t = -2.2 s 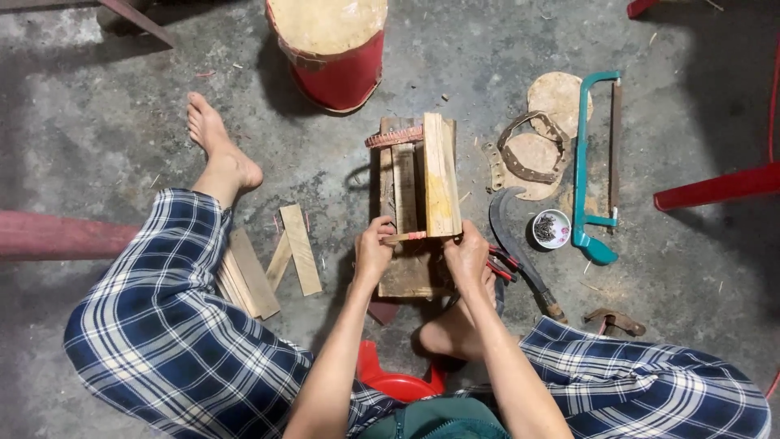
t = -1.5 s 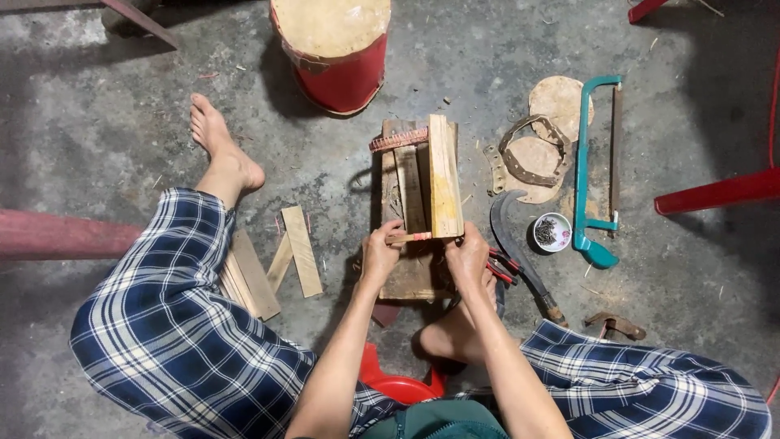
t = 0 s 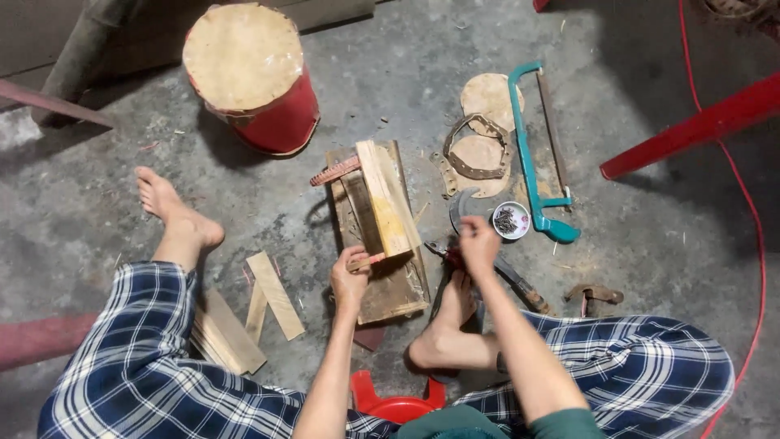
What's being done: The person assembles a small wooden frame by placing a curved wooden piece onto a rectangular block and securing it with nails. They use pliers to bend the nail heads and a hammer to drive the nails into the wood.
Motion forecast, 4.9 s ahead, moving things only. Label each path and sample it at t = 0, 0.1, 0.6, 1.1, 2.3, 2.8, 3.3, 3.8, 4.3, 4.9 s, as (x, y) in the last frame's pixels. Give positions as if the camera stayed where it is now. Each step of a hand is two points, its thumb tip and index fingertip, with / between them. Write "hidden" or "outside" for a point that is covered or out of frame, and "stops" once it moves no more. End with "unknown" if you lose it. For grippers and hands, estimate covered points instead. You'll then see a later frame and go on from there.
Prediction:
right hand: (468, 226)/(464, 222) (504, 220)/(500, 216) (521, 226)/(518, 227) (516, 226)/(515, 224) (518, 228)/(514, 231) (514, 227)/(516, 231) (514, 225)/(516, 223) (508, 221)/(511, 214) (524, 227)/(522, 226) (517, 221)/(518, 224)

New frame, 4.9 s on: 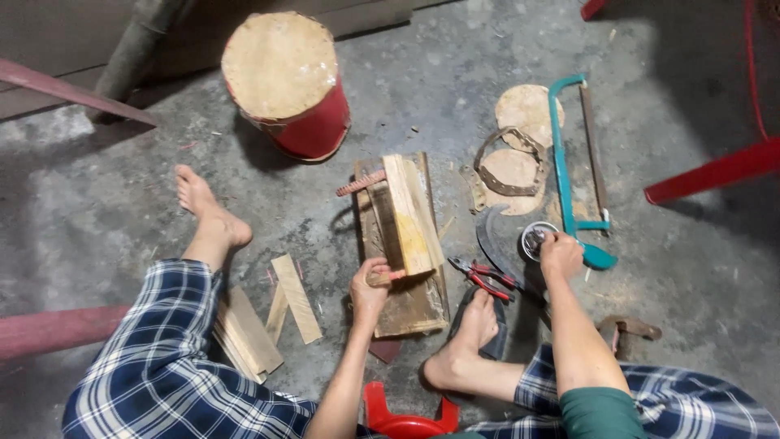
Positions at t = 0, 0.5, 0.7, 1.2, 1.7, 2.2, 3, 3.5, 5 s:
small metal nail: hidden hidden hidden hidden hidden hidden (547, 241) (494, 206) (475, 219)
right hand: (550, 235)/(551, 238) (550, 236)/(552, 240) (550, 238)/(555, 243) (550, 239)/(547, 241) (553, 236)/(555, 239) (553, 232)/(560, 230) (569, 227)/(554, 225) (500, 206)/(499, 189) (480, 222)/(475, 199)

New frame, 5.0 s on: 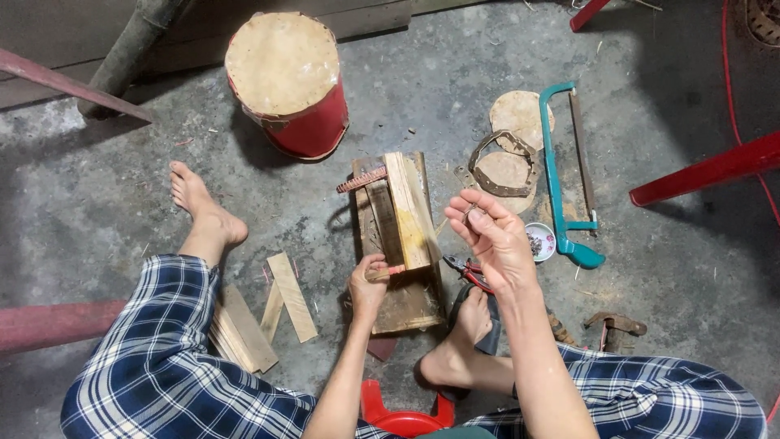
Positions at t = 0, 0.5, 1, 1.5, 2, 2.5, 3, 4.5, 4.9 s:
right hand: (474, 213)/(469, 192) (477, 208)/(471, 193) (481, 205)/(481, 193) (548, 217)/(555, 213) (555, 229)/(562, 225) (560, 228)/(562, 229) (477, 251)/(482, 247) (418, 270)/(421, 273) (417, 271)/(420, 274)

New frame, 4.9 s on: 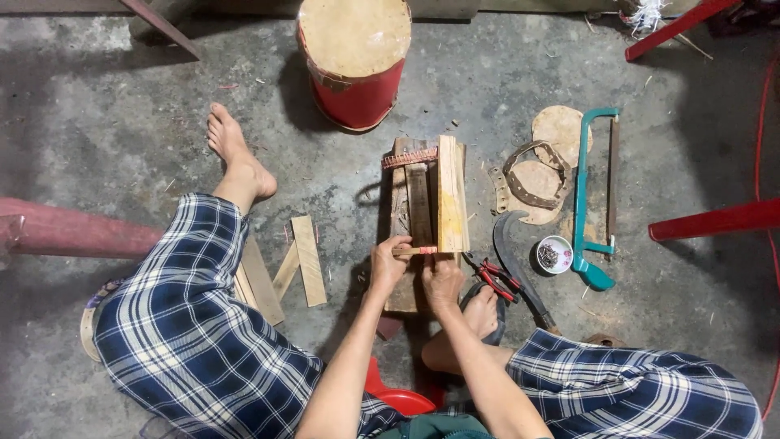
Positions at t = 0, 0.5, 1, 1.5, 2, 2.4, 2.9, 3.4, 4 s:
left hand: (409, 253)/(410, 239) (403, 259)/(393, 253) (414, 268)/(413, 270) (422, 268)/(417, 272) (419, 272)/(419, 268) (420, 271)/(417, 269) (421, 269)/(418, 272) (420, 267)/(416, 256) (419, 264)/(418, 268)

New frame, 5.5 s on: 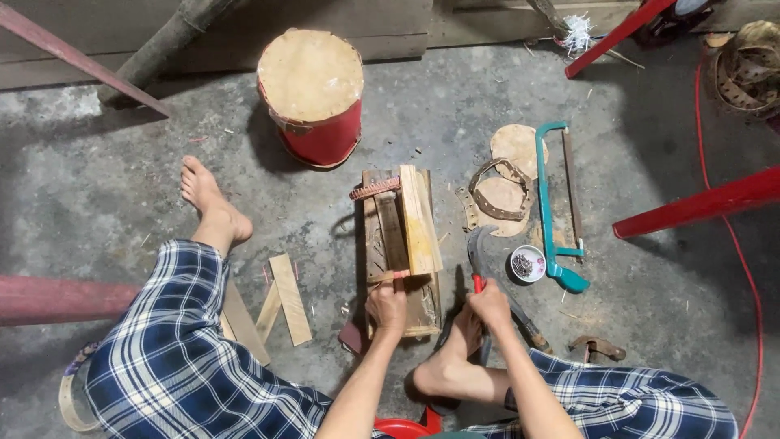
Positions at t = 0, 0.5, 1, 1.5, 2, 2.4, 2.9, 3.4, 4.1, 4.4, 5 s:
red-handled pliers: (477, 280) (426, 300) (424, 300) (420, 297) (417, 298) (417, 297) stops
left hand: (401, 277)/(399, 282) (403, 278)/(402, 286) (404, 278)/(404, 285) (404, 278)/(403, 284) (402, 279)/(401, 290) (403, 282)/(401, 294) (400, 282)/(399, 293) (401, 284)/(399, 294) (395, 282)/(380, 289) (379, 277)/(375, 283) (380, 275)/(377, 282)
right hand: (472, 296)/(482, 291) (427, 316)/(439, 299) (425, 312)/(436, 296) (425, 309)/(432, 298) (426, 306)/(432, 296) (421, 303)/(430, 296) (424, 312)/(432, 298) (425, 308)/(433, 296) (425, 312)/(432, 294) (424, 312)/(432, 299) (423, 302)/(433, 294)

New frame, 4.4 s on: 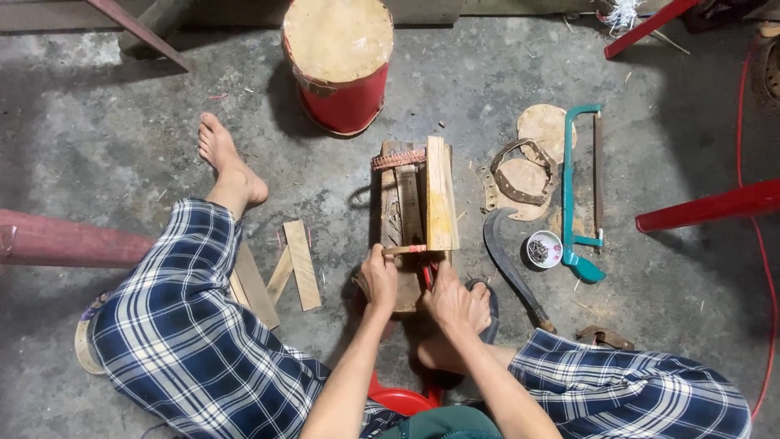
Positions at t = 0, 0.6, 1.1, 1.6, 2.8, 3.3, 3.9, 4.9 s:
wooden slat frame with two hoops: (429, 198) (430, 196) (430, 195) (431, 196) (429, 201) (421, 206) (424, 207) (428, 223)
red-handled pliers: (428, 273) (432, 271) (431, 270) (428, 273) (474, 270) (466, 261) hidden hidden
left hand: (391, 250)/(387, 256) (392, 249)/(389, 256) (391, 248)/(388, 254) (391, 248)/(388, 254) (395, 260)/(393, 253) (393, 219)/(386, 211) (403, 201)/(397, 198) (412, 195)/(403, 193)
right hand: (433, 290)/(442, 277) (433, 280)/(444, 273) (436, 282)/(443, 271) (434, 281)/(440, 274) (475, 289)/(486, 284) (461, 270)/(479, 266) (444, 223)/(464, 211) (449, 231)/(459, 214)

